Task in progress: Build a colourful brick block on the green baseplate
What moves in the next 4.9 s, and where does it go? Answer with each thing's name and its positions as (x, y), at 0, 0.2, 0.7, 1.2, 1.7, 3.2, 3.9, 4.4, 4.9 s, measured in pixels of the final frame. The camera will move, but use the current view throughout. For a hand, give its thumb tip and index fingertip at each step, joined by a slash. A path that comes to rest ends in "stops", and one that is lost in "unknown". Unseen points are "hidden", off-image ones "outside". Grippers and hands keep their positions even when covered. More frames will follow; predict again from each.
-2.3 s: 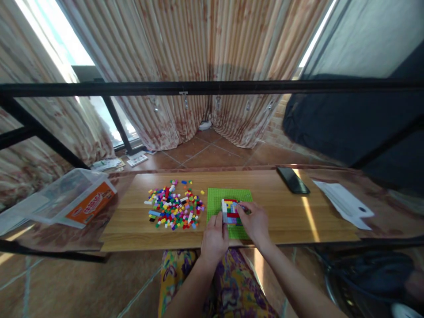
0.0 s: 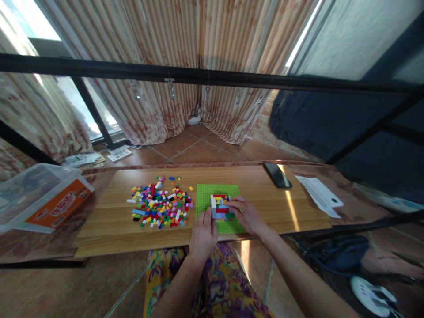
long light blue brick: (138, 212) (138, 212) (138, 212) (138, 212) (138, 212) (138, 212) (139, 215) (142, 204) (228, 195)
left hand: (213, 222)/(213, 209) (213, 222)/(213, 208) (214, 224)/(219, 205) (214, 225)/(220, 207) (215, 226)/(218, 206) (219, 227)/(220, 213) (221, 225)/(219, 208) (221, 227)/(215, 209) (215, 225)/(214, 206)
right hand: (230, 207)/(223, 207) (231, 206)/(224, 207) (231, 207)/(224, 209) (232, 208)/(225, 210) (232, 207)/(229, 207) (177, 215)/(170, 219) (143, 217)/(139, 218) (144, 208)/(139, 204) (231, 198)/(231, 194)

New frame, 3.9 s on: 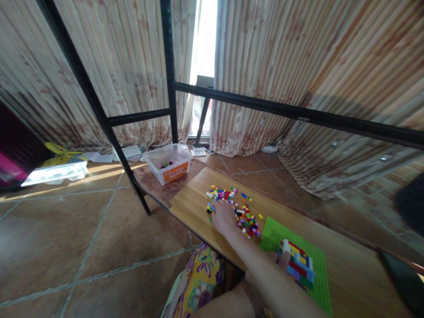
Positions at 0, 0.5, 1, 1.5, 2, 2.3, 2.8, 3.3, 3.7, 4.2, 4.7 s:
long light blue brick: (212, 206) (222, 199) (320, 252) (301, 257) (299, 256) (301, 258) stops
left hand: (282, 276)/(287, 255) (284, 278)/(284, 252) (280, 270)/(287, 249) (281, 270)/(287, 249) (281, 269)/(287, 248) (280, 271)/(292, 251) (281, 270)/(292, 251) (282, 274)/(290, 254) (281, 276)/(288, 269) (284, 277)/(289, 261) (279, 273)/(284, 257)
right hand: (215, 210)/(211, 208) (225, 204)/(221, 199) (329, 259)/(325, 254) (312, 258)/(303, 254) (309, 259)/(300, 257) (308, 258)/(301, 258) (305, 258)/(304, 259) (303, 254)/(301, 254) (252, 238)/(244, 231) (245, 230)/(241, 228) (247, 230)/(245, 229)

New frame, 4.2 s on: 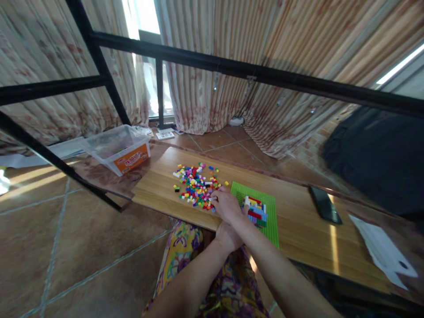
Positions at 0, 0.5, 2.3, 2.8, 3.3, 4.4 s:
small white brick: hidden (215, 198) (231, 186) (272, 201) (267, 205) (267, 204)
right hand: (212, 200)/(209, 199) (214, 199)/(213, 199) (232, 190)/(228, 184) (271, 204)/(272, 198) (271, 206)/(265, 202) (268, 205)/(264, 201)

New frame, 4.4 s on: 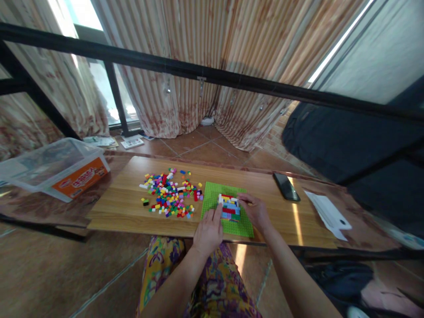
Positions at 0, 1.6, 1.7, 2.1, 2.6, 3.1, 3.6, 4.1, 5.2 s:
small yellow brick: hidden hidden hidden hidden (189, 202) (228, 195) stops
left hand: (219, 223)/(222, 204) (220, 226)/(220, 223) (220, 226)/(220, 225) (220, 225)/(220, 221) (221, 228)/(221, 224) (220, 224)/(222, 205) stops
right hand: (239, 200)/(236, 197) (203, 205)/(194, 207) unknown

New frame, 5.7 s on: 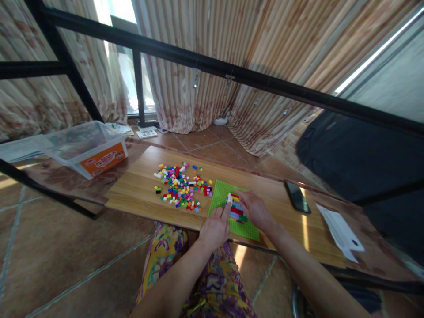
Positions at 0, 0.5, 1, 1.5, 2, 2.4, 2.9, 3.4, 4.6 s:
left hand: (227, 221)/(231, 204) (226, 222)/(231, 204) (226, 222)/(231, 204) (226, 222)/(231, 204) (227, 222)/(231, 204) (225, 213)/(226, 197) (237, 198)/(238, 195) (239, 198)/(239, 198) (236, 199)/(242, 197)
right hand: (241, 201)/(233, 194) (242, 201)/(236, 193) (242, 199)/(239, 192) (244, 199)/(237, 194) (240, 202)/(234, 196) (245, 198)/(242, 191) (247, 198)/(242, 190) (247, 198)/(240, 191) (240, 199)/(232, 193)

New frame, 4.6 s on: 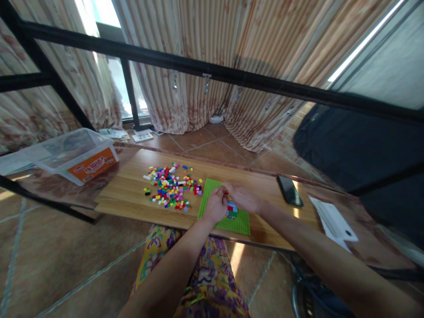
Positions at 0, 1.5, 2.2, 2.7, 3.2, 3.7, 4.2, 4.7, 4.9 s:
small yellow brick: hidden hidden (247, 189) (243, 198) (240, 196) (230, 193) stops
right hand: (228, 197)/(220, 191) (233, 196)/(226, 189) (249, 191)/(251, 183) (243, 199)/(241, 192) (243, 196)/(242, 189) (231, 195)/(223, 191) (233, 198)/(221, 193) (232, 198)/(227, 197) (231, 197)/(227, 199)

